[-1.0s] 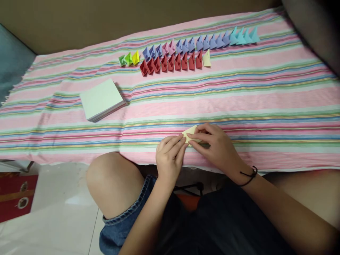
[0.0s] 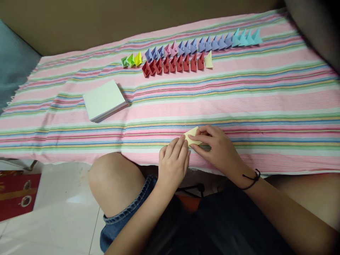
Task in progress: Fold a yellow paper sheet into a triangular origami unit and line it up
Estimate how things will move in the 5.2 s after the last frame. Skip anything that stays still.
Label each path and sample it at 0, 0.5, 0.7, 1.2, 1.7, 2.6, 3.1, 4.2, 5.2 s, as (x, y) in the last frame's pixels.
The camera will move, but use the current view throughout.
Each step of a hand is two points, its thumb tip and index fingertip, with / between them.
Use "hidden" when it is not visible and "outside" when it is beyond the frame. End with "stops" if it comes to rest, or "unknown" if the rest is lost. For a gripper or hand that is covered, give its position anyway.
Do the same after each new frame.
left hand: (190, 153)/(190, 142) (182, 144)/(184, 140) (184, 143)/(185, 139) (180, 142)/(184, 137) (184, 136)/(185, 135) (181, 139)/(184, 135) (181, 134)/(184, 135) (185, 145)/(190, 141) (187, 137)/(194, 147)
right hand: (193, 143)/(189, 139) (192, 143)/(188, 139) (192, 143)/(188, 139) (192, 143)/(187, 139) (193, 143)/(188, 138) (192, 143)/(188, 139) (192, 143)/(188, 138) (202, 139)/(186, 139) (201, 139)/(190, 141)

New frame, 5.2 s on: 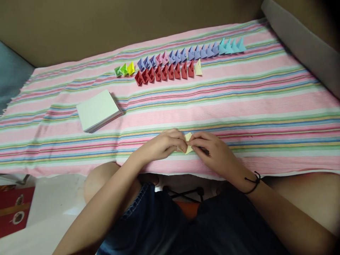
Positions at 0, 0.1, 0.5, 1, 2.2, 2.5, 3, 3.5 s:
left hand: (181, 145)/(188, 154) (181, 145)/(187, 155) (182, 144)/(188, 154) (185, 146)/(187, 152) (185, 145)/(186, 143) (178, 159)/(187, 149) (168, 161)/(185, 153) (171, 143)/(176, 137)
right hand: (194, 146)/(184, 148) (194, 146)/(184, 148) (194, 146)/(184, 147) (194, 146)/(186, 148) (195, 148)/(185, 147) (194, 150)/(184, 148) (191, 150)/(184, 150) (184, 149)/(186, 149)

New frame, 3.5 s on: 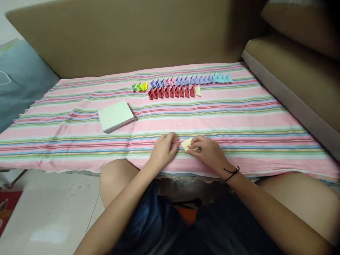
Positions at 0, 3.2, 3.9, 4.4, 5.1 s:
pale yellow folded paper: (188, 145) (184, 126) (164, 117) (162, 119) (168, 147)
left hand: (177, 144)/(181, 139) (182, 127)/(184, 127) (161, 112)/(159, 116) (163, 118)/(160, 118) (165, 146)/(163, 144)
right hand: (187, 149)/(188, 150) (186, 144)/(187, 136) (161, 119)/(161, 115) (162, 115)/(162, 111) (172, 146)/(171, 141)

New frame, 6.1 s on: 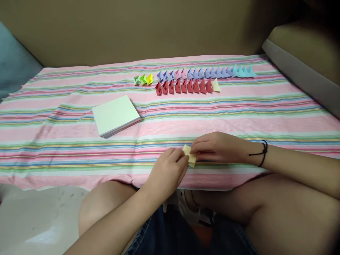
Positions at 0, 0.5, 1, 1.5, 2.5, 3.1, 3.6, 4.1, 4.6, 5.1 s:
pale yellow folded paper: (190, 156) (192, 161) (193, 163) (193, 163) (200, 151) (229, 170) (225, 175) (217, 170) (213, 173) (210, 175)
left hand: (187, 162)/(190, 159) (186, 160)/(189, 163) (185, 163)/(185, 168) (183, 162)/(181, 166) (192, 148)/(190, 150) (217, 175)/(220, 173) (221, 184)/(222, 176) (212, 167)/(209, 158) (213, 168)/(214, 165) (214, 167)/(212, 164)
right hand: (196, 158)/(194, 158) (195, 157)/(195, 162) (194, 157)/(194, 159) (194, 156)/(196, 155) (206, 147)/(206, 143) (243, 179)/(234, 173) (238, 179)/(233, 178) (222, 164)/(224, 164) (218, 168)/(219, 161) (214, 169)/(213, 166)

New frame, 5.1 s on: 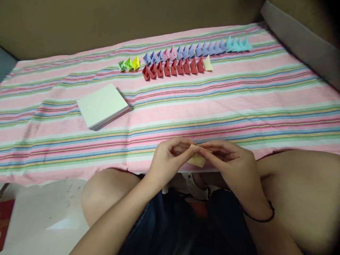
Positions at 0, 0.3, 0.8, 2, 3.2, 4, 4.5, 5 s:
pale yellow folded paper: (198, 156) (196, 155) (199, 143) (201, 146) (194, 151) (186, 142) (188, 140) (194, 141)
left hand: (200, 148)/(200, 146) (195, 144)/(196, 147) (196, 146)/(190, 143) (200, 150)/(196, 150) (201, 147)/(192, 146) (192, 142)/(177, 153) (192, 140)/(173, 153) (201, 151)/(196, 146)
right hand: (201, 150)/(201, 148) (197, 150)/(200, 143) (200, 143)/(202, 134) (195, 148)/(196, 140) (190, 152)/(191, 150) (194, 145)/(192, 148) (196, 143)/(194, 151) (199, 141)/(196, 146)

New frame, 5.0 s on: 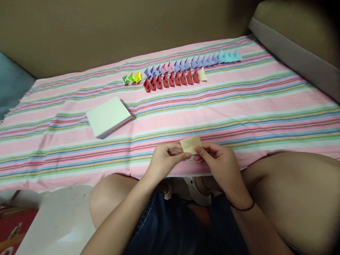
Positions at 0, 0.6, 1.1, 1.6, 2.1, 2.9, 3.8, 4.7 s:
left hand: (197, 155)/(193, 151) (192, 155)/(190, 149) (193, 155)/(190, 148) (181, 152)/(191, 141) (187, 155)/(191, 152) (184, 146)/(185, 147) (182, 148)/(183, 152) (186, 152)/(190, 142)
right hand: (195, 146)/(194, 151) (197, 149)/(199, 154) (193, 150)/(191, 142) (201, 152)/(191, 147) (199, 155)/(194, 152) (198, 146)/(197, 147) (198, 147)/(197, 148) (198, 147)/(195, 144)

